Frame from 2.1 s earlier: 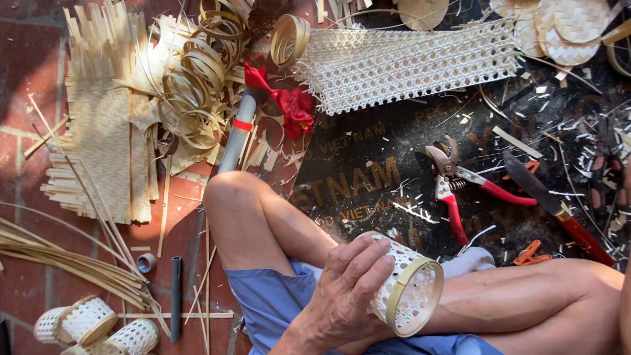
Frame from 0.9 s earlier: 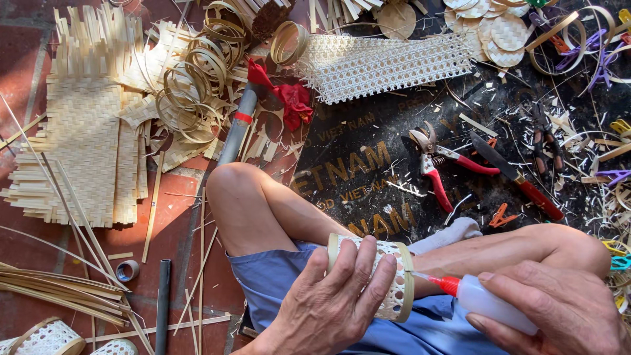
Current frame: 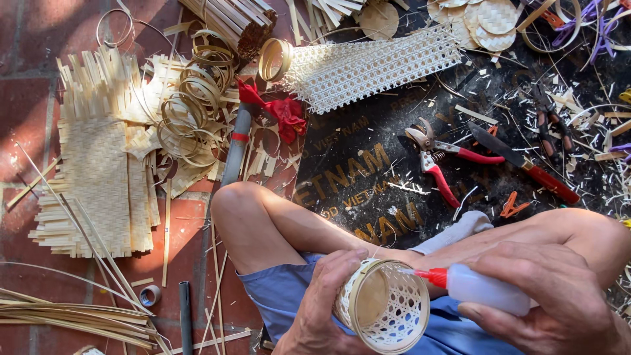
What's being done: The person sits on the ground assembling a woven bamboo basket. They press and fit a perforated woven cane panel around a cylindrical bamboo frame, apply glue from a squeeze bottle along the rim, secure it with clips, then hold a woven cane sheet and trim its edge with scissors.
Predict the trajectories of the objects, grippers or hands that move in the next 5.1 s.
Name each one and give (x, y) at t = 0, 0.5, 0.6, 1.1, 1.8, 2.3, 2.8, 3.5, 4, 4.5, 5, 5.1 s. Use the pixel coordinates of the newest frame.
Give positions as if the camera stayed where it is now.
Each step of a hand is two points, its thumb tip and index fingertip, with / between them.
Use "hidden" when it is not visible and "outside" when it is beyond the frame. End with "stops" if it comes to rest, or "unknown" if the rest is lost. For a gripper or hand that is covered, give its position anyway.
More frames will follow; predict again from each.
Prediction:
small woven bamboo basket: (383, 304) (387, 307) (385, 304) (366, 294) (364, 278) (380, 272) (408, 271) (424, 317) (406, 306) (364, 284) (336, 273) (327, 269)
white glue bottle with red cap: (478, 288) (474, 289) (481, 288) (490, 294) (455, 221) (383, 151) (381, 137) (381, 137) (381, 137) (381, 137) (391, 140) (409, 166)
orange plastic clip: (513, 206) (513, 206) (513, 206) (513, 206) (513, 206) (513, 206) (495, 242) (460, 310) (460, 302) (421, 270) (390, 254) (384, 250)
left hand: (397, 338)/(358, 258) (398, 338)/(365, 266) (393, 331)/(357, 266) (376, 301)/(329, 260) (380, 301)/(338, 237) (408, 292)/(392, 216) (410, 318)/(399, 237) (414, 346)/(417, 281) (407, 350)/(404, 271) (375, 317)/(369, 256) (343, 284)/(337, 244) (339, 284)/(330, 242)
right hand: (472, 310)/(485, 262) (468, 311)/(476, 263) (476, 315)/(484, 264) (477, 309)/(492, 264) (445, 245)/(453, 202) (367, 155)/(374, 138) (495, 213)/(517, 218) (486, 349)/(484, 321) (516, 250)/(515, 218) (399, 152)/(416, 119) (384, 151)/(398, 126) (410, 187)/(424, 154)

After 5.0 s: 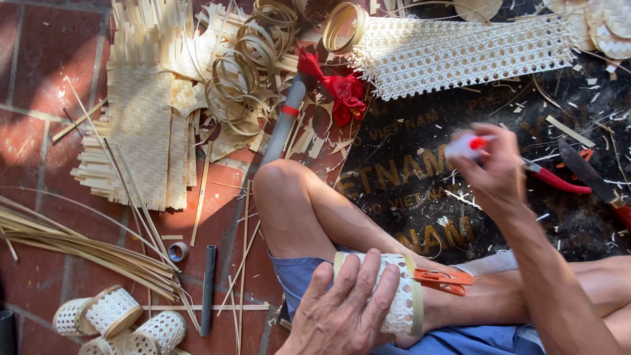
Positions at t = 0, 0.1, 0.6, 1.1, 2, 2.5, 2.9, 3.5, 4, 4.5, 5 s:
small woven bamboo basket: (383, 292) (374, 285) (388, 289) (384, 281) (424, 286) (403, 283) (408, 289) (404, 293) (406, 297) (420, 314) (426, 322)
white glue bottle with red cap: (466, 148) (495, 190) (517, 316) (530, 325) (493, 354) outside outside outside outside outside outside
orange plastic clip: (443, 280) (437, 274) (454, 283) (455, 279) (415, 261) (379, 266) (389, 292) (396, 317) (390, 319) (392, 322) (399, 324)
left hand: (385, 303)/(390, 262) (382, 303)/(384, 259) (392, 309)/(399, 264) (397, 308)/(395, 258) (420, 339)/(397, 243) (416, 313)/(373, 237) (412, 300)/(372, 246) (418, 306)/(367, 259) (415, 309)/(365, 263) (426, 327)/(386, 270) (429, 347)/(397, 276)
right hand: (451, 158)/(474, 131) (483, 210)/(510, 176) (502, 335)/(508, 277) (517, 346)/(519, 282) (528, 347)/(479, 312) outside/(522, 319) (523, 354)/(541, 303) outside/(514, 329) outside/(527, 319) outside/(587, 324) outside/(573, 315)

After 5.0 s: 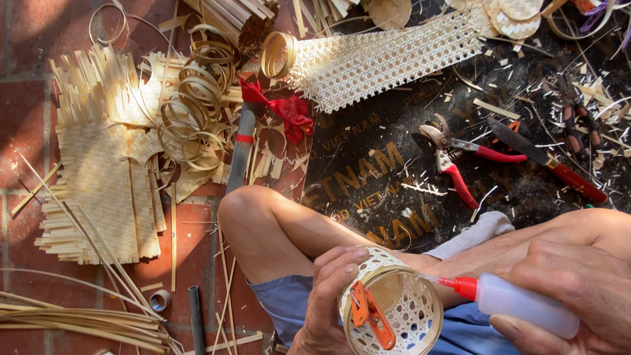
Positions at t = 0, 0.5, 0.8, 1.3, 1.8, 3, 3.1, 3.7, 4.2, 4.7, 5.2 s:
small woven bamboo basket: (389, 304) (395, 322) (395, 334) (405, 331) (397, 323) (358, 233) (369, 235) (366, 247) (362, 251) (356, 252) (383, 259)
white glue bottle with red cap: (517, 304) (456, 335) hidden hidden hidden (462, 320) (450, 321) (447, 321) (439, 317) (446, 290) (436, 288)
orange plastic clip: (371, 314) (394, 294) (426, 313) (440, 334) (398, 350) hidden hidden hidden hidden hidden hidden
left hand: (401, 328)/(352, 266) outside/(373, 266) outside/(393, 281) outside/(385, 284) (401, 335)/(363, 293) (303, 251)/(370, 219) (314, 246)/(390, 222) (308, 264)/(374, 230) (307, 270)/(366, 229) (311, 267)/(364, 230) (330, 263)/(394, 235)
right hand: (498, 310)/(503, 265) (480, 327)/(466, 291) (460, 345)/(438, 323) (461, 336)/(468, 326) outside/(427, 328) (463, 327)/(472, 285) (451, 331)/(458, 288) (452, 332)/(442, 289) (444, 329)/(433, 285) (460, 292)/(467, 273) (440, 294)/(458, 281)

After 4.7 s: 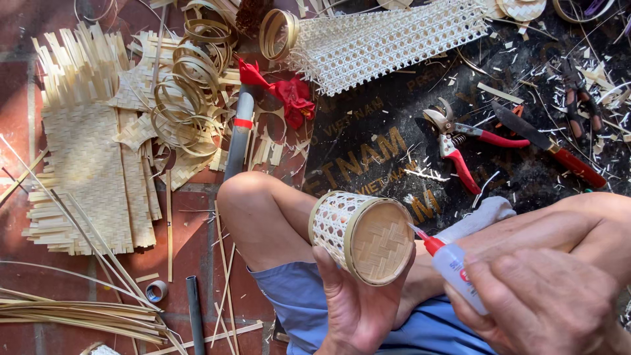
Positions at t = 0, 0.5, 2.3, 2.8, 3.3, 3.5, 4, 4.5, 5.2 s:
small woven bamboo basket: (361, 237) (388, 244) hidden hidden hidden hidden hidden hidden hidden
white glue bottle with red cap: (456, 271) (447, 268) hidden (602, 51) outside stops
perforated woven cane sheet: (394, 47) (394, 47) (394, 47) (394, 47) (394, 47) (394, 47) (407, 48) (391, 46) (384, 75)
left hand: (316, 252)/(367, 215) (334, 248)/(398, 220) outside (292, 238)/(279, 229) (335, 196)/(326, 189) (361, 168)/(358, 164) (366, 62)/(382, 81) (347, 61)/(362, 78) (367, 119)/(374, 118)
right hand: (468, 274)/(476, 254) (448, 276)/(469, 262) unknown

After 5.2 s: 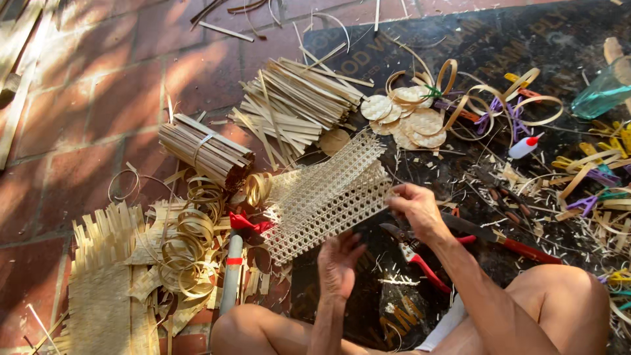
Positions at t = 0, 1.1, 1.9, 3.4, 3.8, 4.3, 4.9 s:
perforated woven cane sheet: (328, 210) (320, 310) (382, 332) (327, 276) (363, 275) stops
perforated woven cane sheet: (335, 166) (335, 166) (335, 166) (335, 166) (335, 166) (321, 174) (340, 225)
dark metal scissors: hidden hidden outside (457, 285) (495, 271) (452, 284) (448, 299)
left hand: (333, 237)/(341, 234) (375, 304)/(389, 297) (465, 334)/(476, 332) (399, 268)/(400, 259) (390, 237)/(384, 236) (368, 157)/(368, 136) (387, 206)/(391, 197)
right hand: (385, 198)/(385, 193) outside outside (439, 299)/(438, 295) (474, 300)/(477, 273) (440, 310)/(445, 281) (432, 314)/(425, 282)

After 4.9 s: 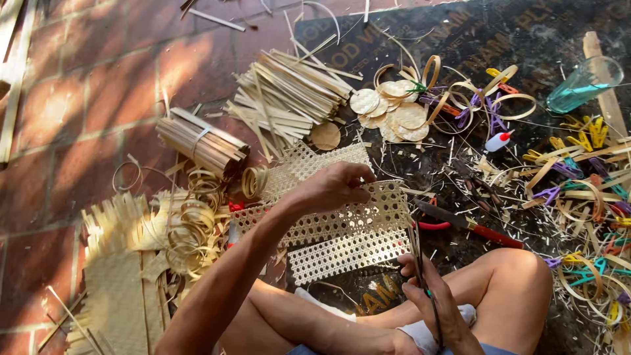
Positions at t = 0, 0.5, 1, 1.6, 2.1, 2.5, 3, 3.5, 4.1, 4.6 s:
perforated woven cane sheet: (325, 217) (326, 273) (323, 279) (312, 277) (312, 279) (314, 285) (333, 303) (367, 268) stops
perforated woven cane sheet: (306, 163) (306, 163) (306, 163) (306, 163) (306, 163) (306, 163) (306, 163) (306, 163) (306, 163) (340, 177)
dark metal scissors: (422, 276) (424, 303) (424, 306) (421, 308) (420, 311) (420, 308) (426, 297) (511, 279) (485, 305) (449, 297)
left hand: (370, 197)/(374, 189) (379, 246)/(394, 223) (371, 248)/(383, 225) (362, 252)/(379, 231) (359, 255)/(371, 230) (359, 259)/(368, 236) (388, 280)/(401, 261) (418, 265)/(434, 243) (329, 182)/(316, 174) (307, 160)/(295, 161)
right hand: (407, 289)/(403, 262) (409, 317)/(399, 278) (407, 319)/(400, 278) (407, 329)/(396, 290) (407, 333)/(395, 293) (413, 326)/(403, 295) (418, 321)/(413, 290) (479, 305)/(485, 274) (465, 328)/(467, 306) (435, 325)/(440, 300)

